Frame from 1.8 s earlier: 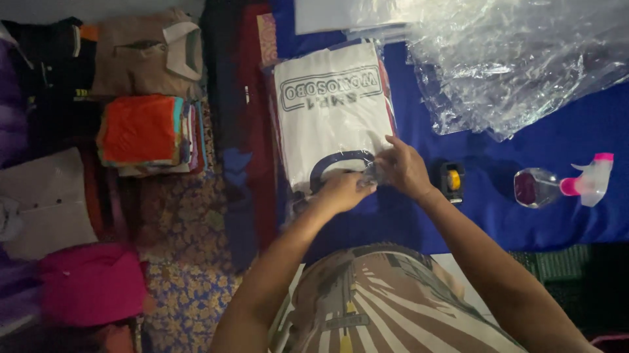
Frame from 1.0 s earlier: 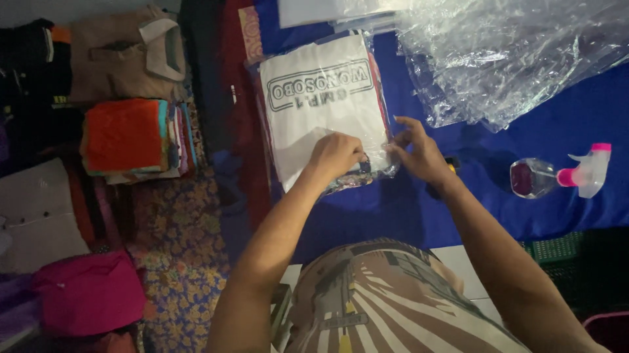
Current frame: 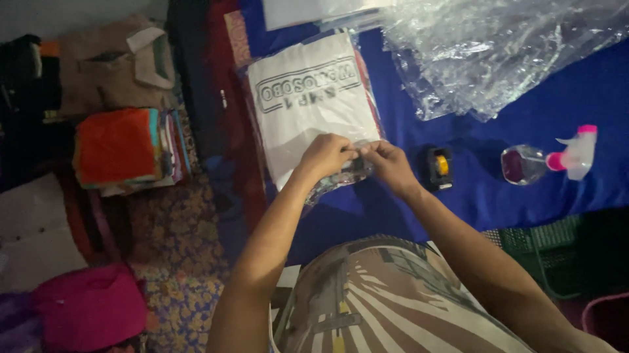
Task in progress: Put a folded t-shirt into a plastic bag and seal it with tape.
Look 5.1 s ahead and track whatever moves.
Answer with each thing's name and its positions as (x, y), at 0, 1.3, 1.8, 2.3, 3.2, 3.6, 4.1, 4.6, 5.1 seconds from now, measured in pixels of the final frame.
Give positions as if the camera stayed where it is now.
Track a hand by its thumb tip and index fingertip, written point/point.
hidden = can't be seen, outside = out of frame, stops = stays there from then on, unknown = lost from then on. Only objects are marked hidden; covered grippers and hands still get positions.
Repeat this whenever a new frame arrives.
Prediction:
left hand: (358, 155)/(351, 153) (353, 154)/(356, 152) (358, 159)/(359, 154) (348, 163)/(342, 118) (338, 155)/(342, 119) (335, 156)/(346, 120) (333, 146)/(342, 120) (425, 185)/(423, 173) (435, 188)/(427, 182)
right hand: (365, 150)/(364, 153) (359, 147)/(363, 142) (362, 157)/(365, 153) (361, 156)/(363, 152) (353, 132)/(365, 128) (350, 129)/(367, 125) (436, 110)/(432, 115) (447, 170)/(449, 172) (442, 177)/(443, 178)

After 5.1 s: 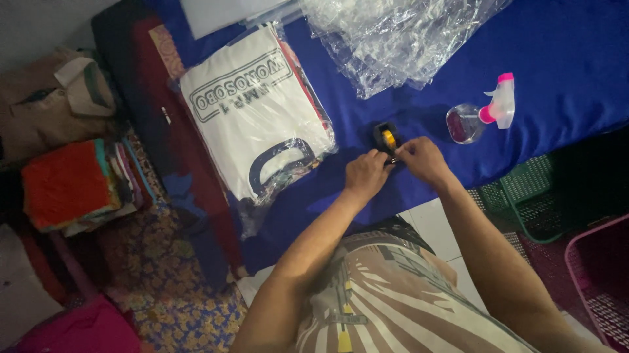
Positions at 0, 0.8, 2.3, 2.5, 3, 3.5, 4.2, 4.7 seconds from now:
left hand: (393, 167)/(383, 162) (394, 166)/(388, 160) (291, 165)/(279, 162) (281, 166)/(274, 165) (268, 180)/(262, 183) (261, 187)/(260, 185) (254, 187)/(251, 185) (243, 175)/(246, 174)
right hand: (399, 154)/(401, 155) (403, 161)/(407, 166) (323, 172)/(322, 154) (325, 173)/(324, 154) (327, 173)/(326, 152) (291, 151)/(288, 133) (239, 167)/(219, 154) (239, 167)/(230, 139)

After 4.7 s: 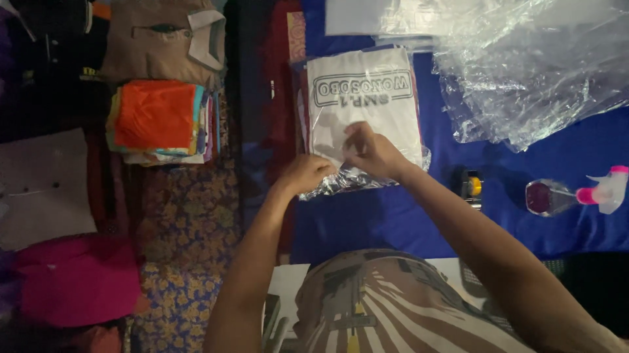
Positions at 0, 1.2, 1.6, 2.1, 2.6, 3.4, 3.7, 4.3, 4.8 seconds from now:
left hand: (335, 168)/(335, 168) (334, 164)/(334, 162) (334, 164)/(334, 160) (334, 165)/(333, 164) (334, 167)/(336, 165) (331, 162)/(328, 160) (331, 161)/(326, 159) (324, 158)/(314, 154) (360, 156)/(356, 142)
right hand: (346, 160)/(349, 132) (346, 154)/(346, 160) (347, 154)/(345, 160) (345, 157)/(343, 163) (340, 160)/(341, 162) (348, 163)/(353, 156) (338, 156)/(353, 154) (404, 122)/(409, 129) (385, 158)/(387, 141)

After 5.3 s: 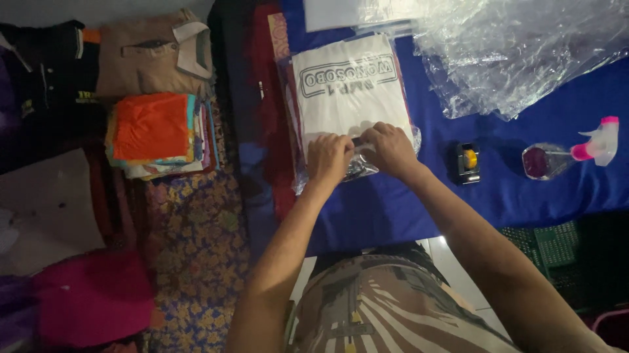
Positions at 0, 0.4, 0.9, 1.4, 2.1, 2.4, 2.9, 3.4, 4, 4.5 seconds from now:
left hand: (351, 151)/(349, 148) (356, 153)/(353, 148) (361, 150)/(355, 147) (360, 149)/(357, 149) (376, 140)/(376, 131) (458, 190)/(459, 181) (467, 195)/(461, 188) (465, 193)/(462, 187) (453, 201)/(462, 182) (307, 204)/(268, 196)
right hand: (362, 151)/(364, 142) (364, 152)/(366, 145) (400, 147)/(404, 145) (412, 176)/(416, 172) (482, 176)/(484, 176) (473, 183)/(472, 183) (470, 184)/(470, 186) (471, 194)/(470, 197) (465, 193)/(466, 196) (414, 211)/(412, 209)

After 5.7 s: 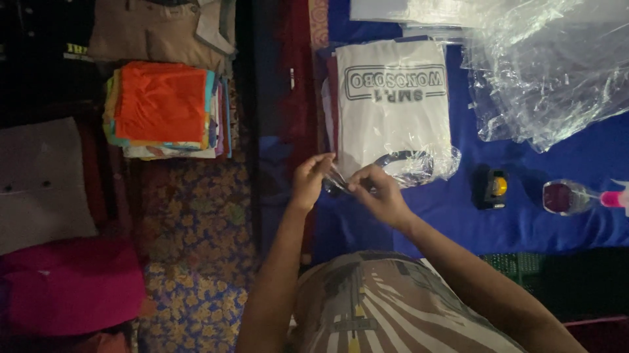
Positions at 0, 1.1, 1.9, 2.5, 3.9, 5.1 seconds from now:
left hand: (328, 161)/(332, 155) (329, 160)/(323, 146) (322, 162)/(326, 158) (325, 146)/(323, 146) (336, 135)/(324, 130) (448, 146)/(445, 142)
right hand: (354, 186)/(358, 180) (349, 169)/(355, 154) (347, 170)/(354, 150) (356, 169)/(368, 145) (464, 144)/(470, 136) (457, 151)/(453, 151)

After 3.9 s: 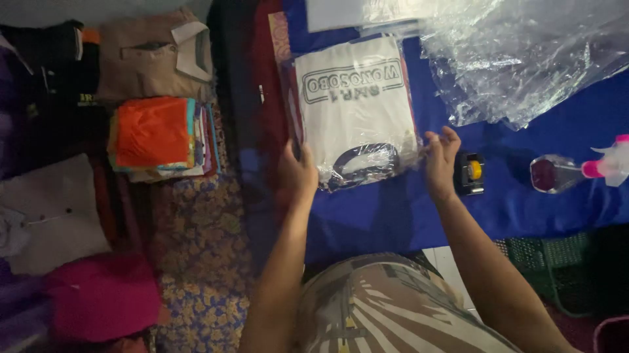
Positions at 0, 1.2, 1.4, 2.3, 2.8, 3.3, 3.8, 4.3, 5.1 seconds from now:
folded shirts in clear plastic bag, white printed t-shirt on top: (355, 113) (357, 108) (358, 106) (356, 107) (354, 114) (351, 115) (358, 115) (358, 115) (366, 119)
left hand: (304, 143)/(298, 141) (417, 141)/(413, 137) (418, 140)/(414, 136) (420, 137)/(416, 127) (412, 140)/(412, 128) (411, 141)/(412, 132) (385, 130)/(390, 114) (315, 183)/(293, 172) (330, 140)/(311, 131)
right hand: (436, 136)/(444, 128) (431, 145)/(427, 145) (428, 144)/(422, 146) (419, 141)/(421, 140) (416, 138)/(429, 133) (407, 135)/(417, 136) (429, 130)/(428, 134) (427, 135)/(424, 133) (407, 126)/(420, 132)

